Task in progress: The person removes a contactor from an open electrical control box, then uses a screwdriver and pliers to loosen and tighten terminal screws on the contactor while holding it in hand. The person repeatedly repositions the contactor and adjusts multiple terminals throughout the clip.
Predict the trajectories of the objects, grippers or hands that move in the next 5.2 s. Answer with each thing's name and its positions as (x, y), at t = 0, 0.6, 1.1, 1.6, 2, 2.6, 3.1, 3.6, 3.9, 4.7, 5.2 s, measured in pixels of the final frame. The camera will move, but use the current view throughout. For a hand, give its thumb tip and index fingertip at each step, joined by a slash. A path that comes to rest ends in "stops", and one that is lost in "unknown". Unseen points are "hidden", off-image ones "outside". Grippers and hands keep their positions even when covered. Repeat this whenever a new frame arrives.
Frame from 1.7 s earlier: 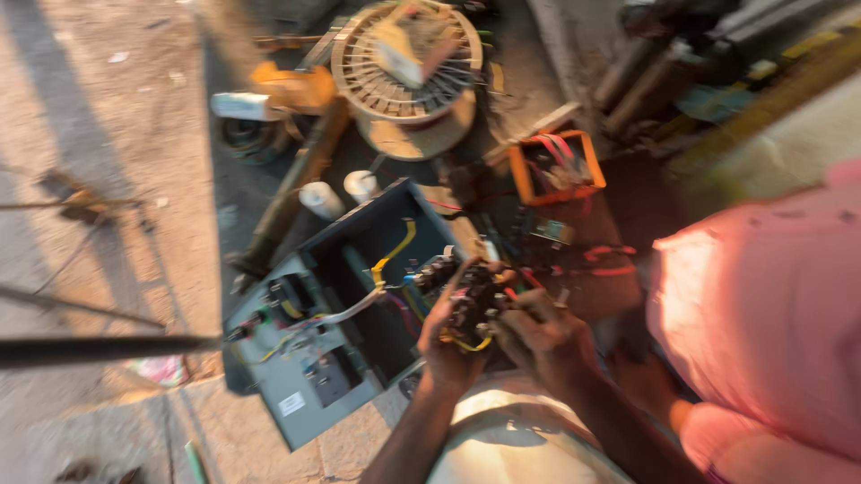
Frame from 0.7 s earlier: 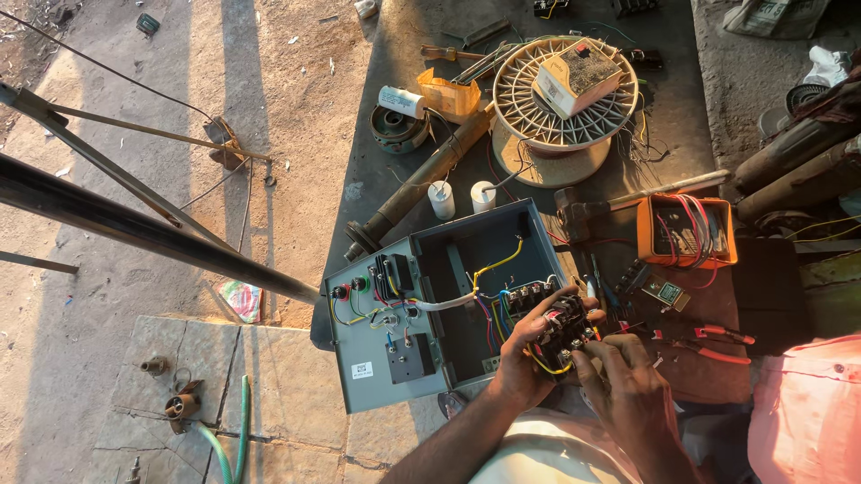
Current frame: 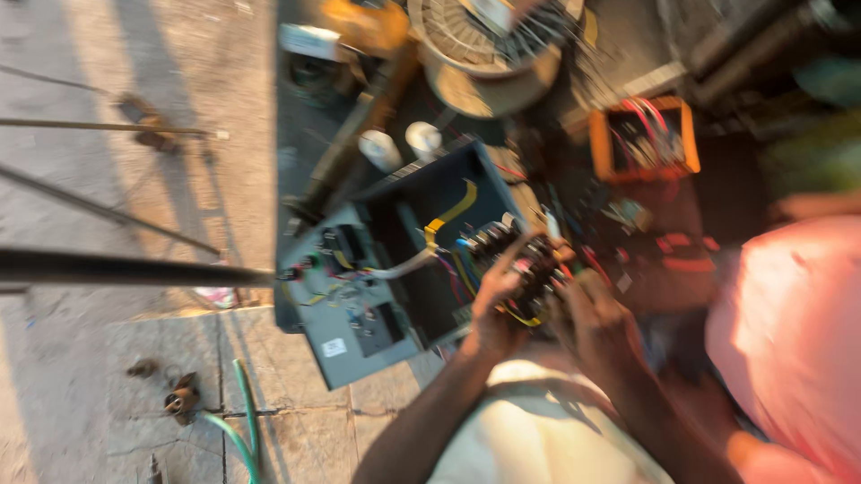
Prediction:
black contactor with yellow wire: (533, 276) (521, 282) (527, 273) (530, 260) (531, 256) (504, 265) (462, 307) (499, 311) (530, 303) (605, 263) (589, 244)
left hand: (508, 278)/(539, 233) (488, 277)/(520, 231) (498, 268)/(527, 228) (507, 254)/(532, 222) (506, 250)/(531, 218) (476, 266)/(502, 230) (425, 306)/(468, 247) (475, 321)/(516, 258) (514, 319)/(549, 258) (590, 267)/(608, 222) (566, 230)/(591, 198)
right hand: (551, 300)/(559, 287) (640, 290)/(648, 289) (632, 280)/(630, 270) (612, 245)/(614, 237) (586, 228)/(589, 216) (553, 246)/(554, 234) (493, 349)/(491, 336) (497, 359)/(500, 343) (521, 352)/(530, 340) (589, 301)/(605, 298) (673, 274)/(676, 270)

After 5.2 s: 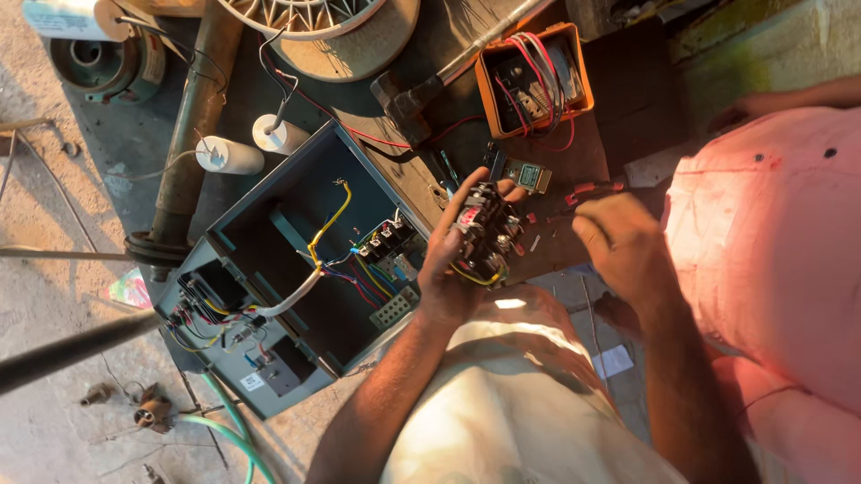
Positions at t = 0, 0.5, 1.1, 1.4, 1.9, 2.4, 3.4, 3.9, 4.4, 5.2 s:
black contactor with yellow wire: (486, 233) (464, 243) (449, 261) (448, 264) (458, 265) (470, 268) (464, 222) (457, 232) (454, 250) (465, 222)
left hand: (452, 232)/(484, 170) (427, 244)/(476, 181) (413, 261)/(464, 197) (411, 264)/(464, 195) (426, 273)/(476, 197) (445, 306)/(485, 210) (444, 256)/(450, 188) (436, 270)/(450, 195) (440, 279)/(456, 204) (449, 251)/(455, 188)
right hand: (586, 224)/(589, 217) (565, 236)/(567, 223) (556, 209)/(571, 208) (564, 211)/(574, 211) (516, 252)/(520, 237) (509, 260)/(515, 243) (497, 196)/(508, 193) (489, 210)/(500, 201) (489, 227)/(493, 217) (493, 197)/(510, 189)

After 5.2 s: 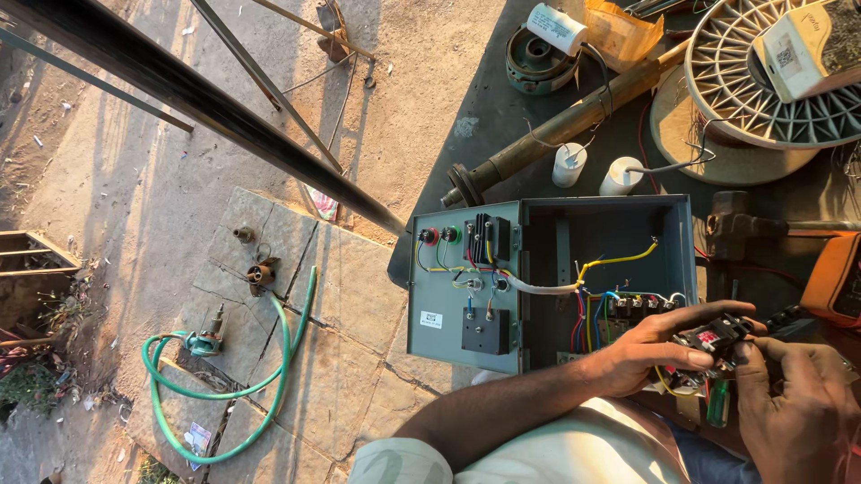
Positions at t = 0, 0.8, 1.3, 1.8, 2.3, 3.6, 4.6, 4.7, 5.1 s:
black contactor with yellow wire: (708, 348) (704, 346) (693, 349) (698, 350) (694, 331) (633, 287) (626, 288) (633, 289) (642, 296)
small metal relay with green label: (826, 359) (826, 359) (826, 359) (826, 359) (826, 359) (805, 359) (797, 334) (794, 331) (783, 316)
left hand: (704, 360)/(734, 315) (696, 352)/(723, 316) (675, 347)/(731, 311) (690, 351)/(736, 314) (681, 308)/(732, 286) (587, 255)/(665, 234) (590, 264)/(656, 240) (593, 265)/(660, 239) (607, 269)/(673, 248)
right hand: (744, 349)/(764, 355) (785, 349)/(784, 350) (788, 435)/(807, 442) (757, 405)/(777, 407) (816, 387)/(820, 386) (791, 374)/(828, 379) (766, 329)/(813, 327) (761, 327)/(812, 324) (750, 314)/(799, 302)

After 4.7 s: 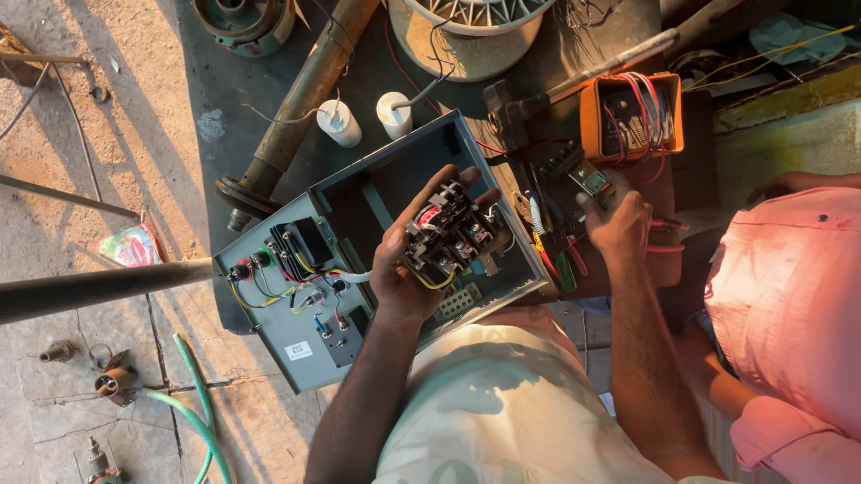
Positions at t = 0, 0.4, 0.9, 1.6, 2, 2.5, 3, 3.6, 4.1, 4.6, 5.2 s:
black contactor with yellow wire: (448, 234) (459, 236) (461, 237) (466, 241) (456, 244) (457, 253) (465, 255) (406, 259) (414, 306) (427, 343) (361, 333)
black ribbed contactor part: hidden hidden hidden hidden hidden (552, 238) (549, 239) (561, 236) (558, 222) (541, 301) (580, 216)
left hand: (397, 237)/(452, 168) (412, 233)/(466, 171) (418, 237)/(471, 171) (419, 240)/(475, 175) (410, 245)/(465, 177) (407, 253)/(463, 187) (414, 254)/(466, 190) (345, 267)/(402, 190) (349, 303)/(427, 234) (354, 333)/(451, 271) (288, 345)/(367, 262)
right hand: (570, 187)/(600, 165) (558, 182)/(585, 153) (595, 239)/(607, 207) (578, 251)/(574, 236) (589, 241)/(588, 234) (601, 261)/(600, 239) (557, 245)/(578, 218) (561, 240)/(566, 226) (585, 245)/(579, 230) (582, 297)/(578, 280) (582, 225)/(584, 222)

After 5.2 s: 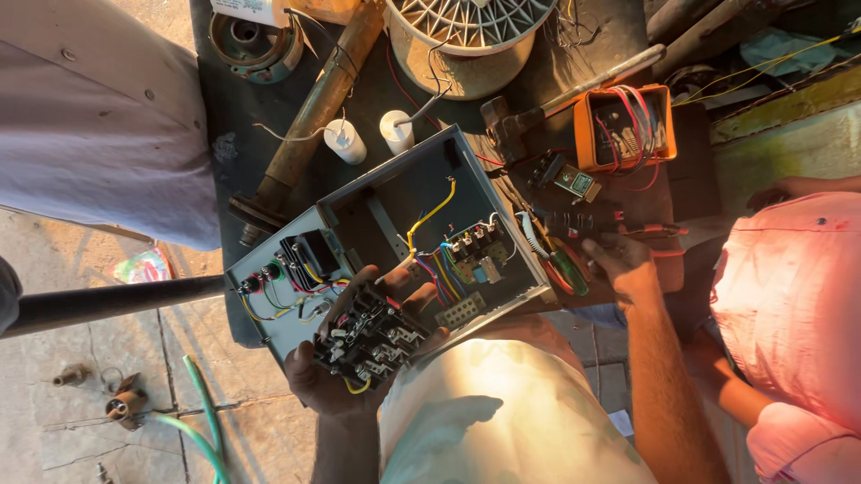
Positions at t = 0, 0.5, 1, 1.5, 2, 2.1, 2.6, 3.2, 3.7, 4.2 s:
black contactor with yellow wire: (367, 339) (367, 336) (348, 340) (328, 372) (291, 379) (293, 368) (301, 358) stops
left hand: (297, 350)/(373, 270) (299, 351)/(369, 269) (279, 363)/(346, 270) (262, 402)/(321, 305) (223, 410)/(285, 311) (224, 397)/(289, 303) (234, 379)/(305, 290) (239, 371)/(313, 287) (230, 374)/(306, 288) (233, 370)/(305, 285)
right hand: (583, 234)/(586, 231) (606, 206)/(612, 206) (611, 190)/(608, 187) (354, 114)/(312, 37) (327, 93)/(311, 50) (324, 172)/(317, 140) outside/(451, 472) outside/(443, 469) (417, 350)/(419, 339) (403, 236)/(397, 206)

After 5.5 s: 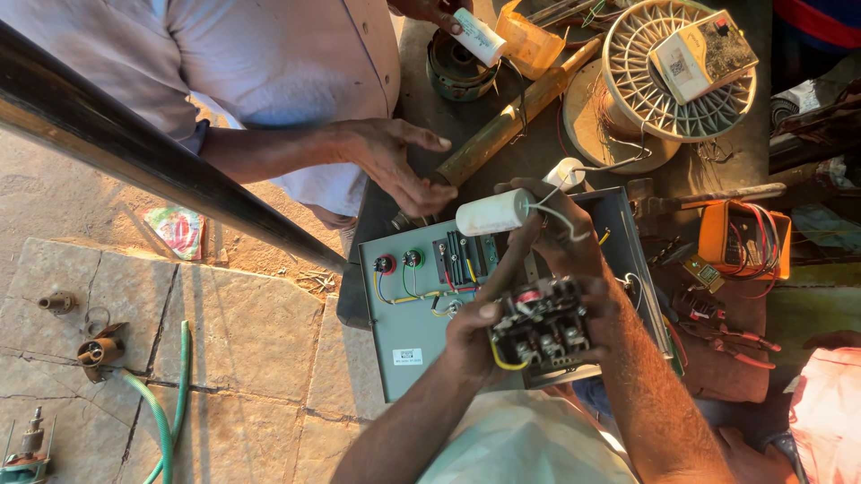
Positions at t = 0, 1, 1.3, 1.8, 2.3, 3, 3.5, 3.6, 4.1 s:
black contactor with yellow wire: (540, 327) (532, 344) (518, 354) (520, 354) (584, 361) (650, 377) (656, 378) (653, 378) (597, 356)
white cylindrical capacitor: (494, 214) (503, 207) (491, 179) (494, 100) stops
left hand: (487, 317)/(538, 232) (474, 337)/(545, 250) (455, 346)/(531, 263) (459, 347)/(540, 261) (524, 344)/(590, 282) (606, 364)/(650, 304) (616, 368)/(659, 308) (615, 366)/(657, 305) (553, 344)/(604, 285)
right hand: (514, 229)/(514, 184) (517, 223)/(520, 181) (507, 191)/(513, 159) (542, 203)/(545, 181) (624, 293)/(622, 273) (726, 326)/(719, 312) (707, 326)/(698, 312) (696, 323)/(687, 309) (617, 318)/(606, 301)

